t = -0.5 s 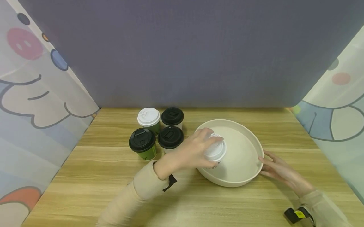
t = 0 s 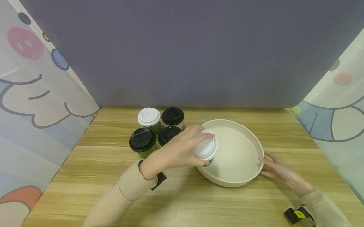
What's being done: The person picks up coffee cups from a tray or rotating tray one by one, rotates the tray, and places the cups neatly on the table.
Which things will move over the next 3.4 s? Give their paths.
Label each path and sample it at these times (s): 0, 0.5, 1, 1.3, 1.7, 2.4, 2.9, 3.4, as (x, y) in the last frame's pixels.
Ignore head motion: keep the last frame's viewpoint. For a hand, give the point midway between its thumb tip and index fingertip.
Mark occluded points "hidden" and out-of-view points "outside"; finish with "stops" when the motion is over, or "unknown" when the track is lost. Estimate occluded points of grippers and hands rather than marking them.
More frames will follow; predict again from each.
dark coffee cup with white lid: (205, 149) (192, 152) (182, 158) (179, 161) (177, 163) (174, 165) stops
left hand: (211, 152) (197, 156) (187, 164) (184, 167) (182, 170) (179, 171) stops

